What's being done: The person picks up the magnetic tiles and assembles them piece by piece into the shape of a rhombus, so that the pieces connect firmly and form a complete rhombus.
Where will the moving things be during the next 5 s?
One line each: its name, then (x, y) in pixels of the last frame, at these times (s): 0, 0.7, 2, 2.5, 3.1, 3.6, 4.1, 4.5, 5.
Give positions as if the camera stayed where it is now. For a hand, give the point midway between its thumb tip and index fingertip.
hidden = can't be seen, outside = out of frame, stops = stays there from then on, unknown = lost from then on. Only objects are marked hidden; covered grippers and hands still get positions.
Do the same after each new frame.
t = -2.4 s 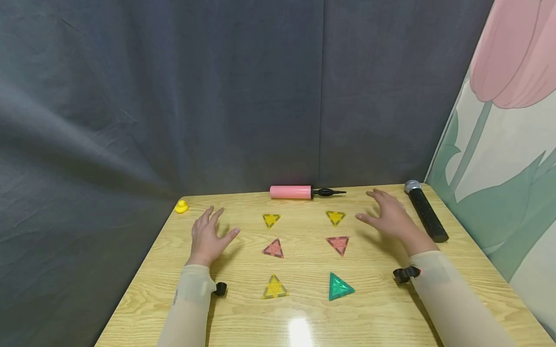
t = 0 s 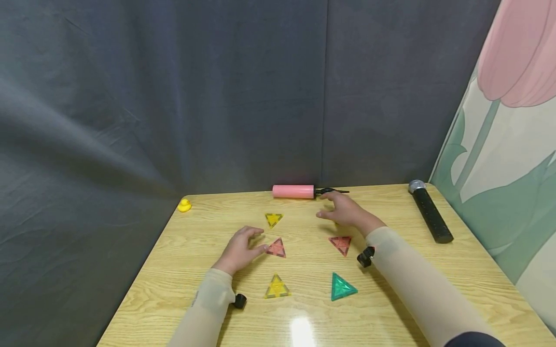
pink triangular magnetic tile: (277, 249) (277, 249) (266, 247) (258, 246) (249, 244) (244, 243) (242, 242) stops
left hand: (272, 238) (280, 243) (273, 248) (264, 245) (254, 244) (249, 244) (246, 244) stops
right hand: (324, 206) (316, 209) (299, 216) (295, 215) (290, 217) (285, 219) (283, 219) stops

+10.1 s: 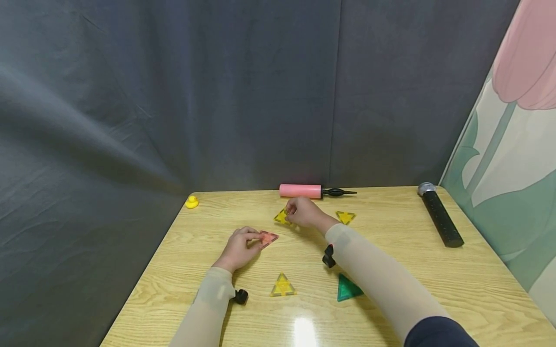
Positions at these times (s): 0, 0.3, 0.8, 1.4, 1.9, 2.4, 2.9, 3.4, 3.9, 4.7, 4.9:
yellow triangular magnetic tile: (282, 217) (283, 218) (281, 222) (279, 224) stops
right hand: (293, 217) (293, 219) (291, 221) (289, 223) (289, 227) (293, 233) stops

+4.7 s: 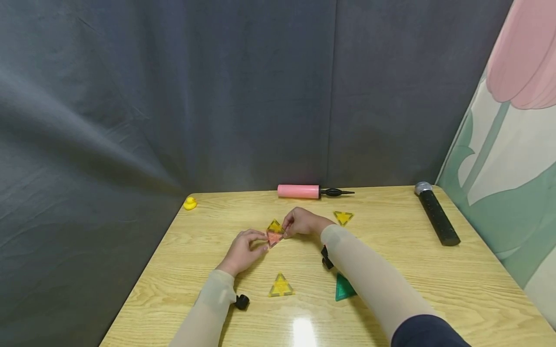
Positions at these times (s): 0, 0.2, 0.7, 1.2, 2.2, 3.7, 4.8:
left hand: (275, 242) (275, 244) (274, 247) (278, 255) (286, 268) (290, 283) (287, 278)

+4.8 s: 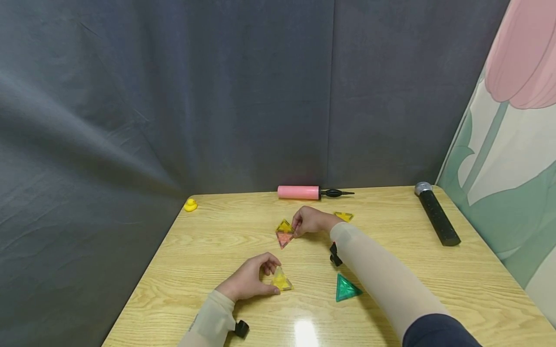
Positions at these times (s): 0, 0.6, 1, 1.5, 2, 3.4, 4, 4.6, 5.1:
yellow triangular magnetic tile: (280, 280) (277, 274) (275, 265) (269, 251) (262, 240) (264, 232) (265, 230) stops
left hand: (287, 279) (284, 268) (279, 259) (270, 246) (265, 236) (267, 230) (268, 229) (271, 229) (273, 229)

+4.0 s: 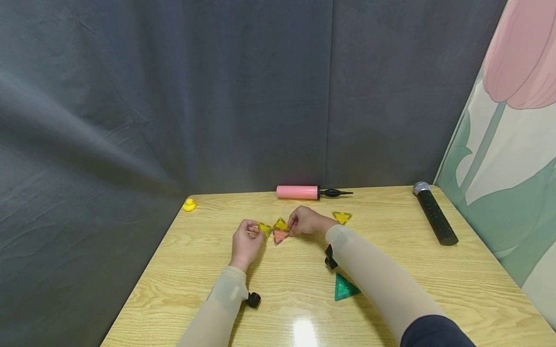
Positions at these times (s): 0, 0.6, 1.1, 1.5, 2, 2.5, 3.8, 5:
yellow triangular magnetic tile: (264, 229) (266, 229) (267, 228) (268, 228) (269, 229) (270, 229) (272, 231) (276, 231)
left hand: (267, 228) (270, 228) (272, 229) (275, 229) (276, 230) (277, 230) (282, 231) (283, 231)

